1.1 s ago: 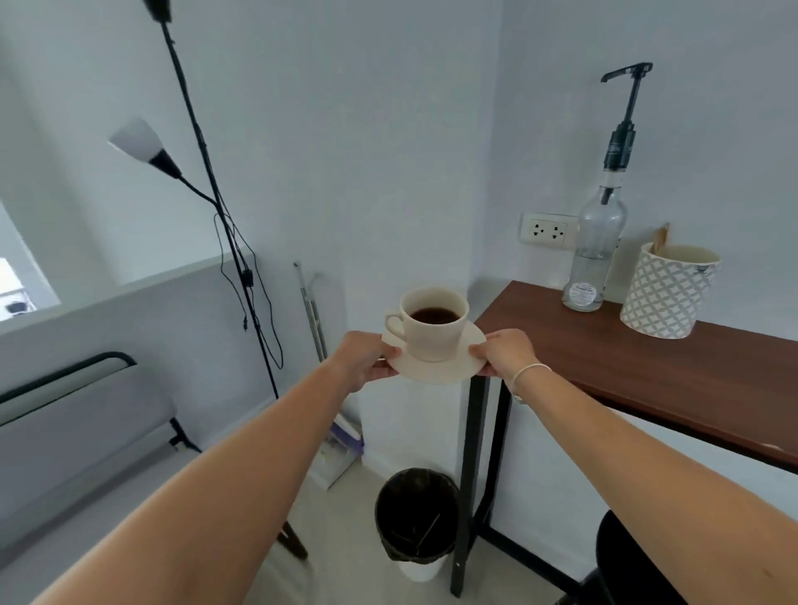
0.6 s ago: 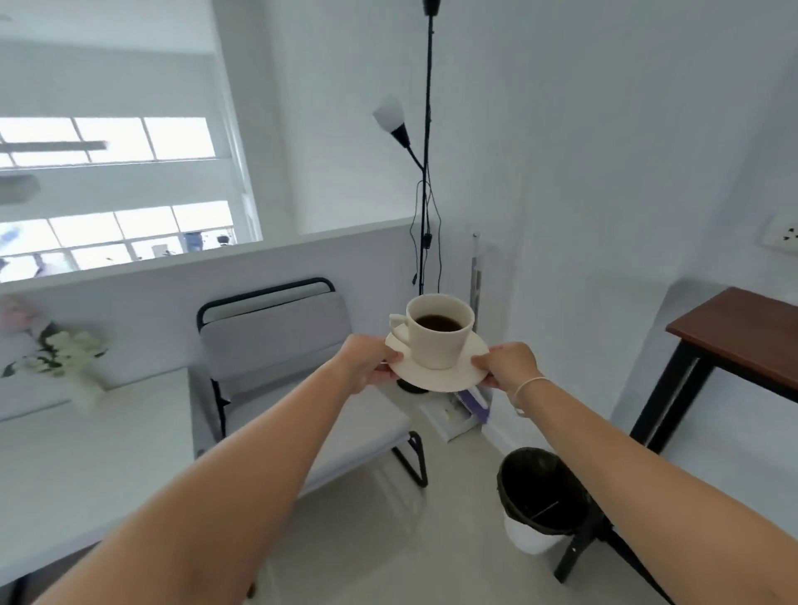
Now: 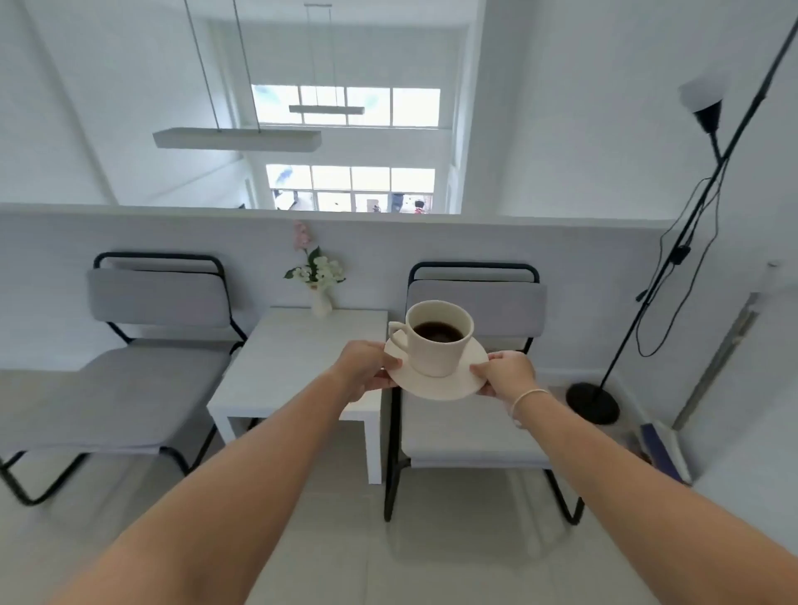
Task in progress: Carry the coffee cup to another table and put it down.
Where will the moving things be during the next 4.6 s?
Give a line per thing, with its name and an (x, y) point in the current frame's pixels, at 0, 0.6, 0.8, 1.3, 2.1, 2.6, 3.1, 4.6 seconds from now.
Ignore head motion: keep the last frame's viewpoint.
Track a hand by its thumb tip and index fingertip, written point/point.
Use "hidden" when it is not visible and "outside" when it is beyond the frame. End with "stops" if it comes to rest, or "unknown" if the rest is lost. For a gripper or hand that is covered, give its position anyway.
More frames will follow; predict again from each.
cream coffee cup with saucer: (436, 349) (342, 329) (326, 325) (296, 324) (296, 359) (304, 368) (306, 378) (305, 379)
left hand: (397, 369)/(402, 358) (318, 343)/(321, 334) (301, 337)/(305, 329) (270, 326)/(277, 318) (277, 357)/(281, 353) (286, 369)/(290, 363) (291, 377)/(295, 373) (278, 390)/(274, 379)
right hand: (470, 370)/(472, 365) (375, 333)/(374, 328) (357, 330)/(355, 325) (315, 329)/(319, 326) (315, 359)/(317, 355) (321, 369)/(323, 365) (322, 379)/(325, 375) (324, 388)/(336, 379)

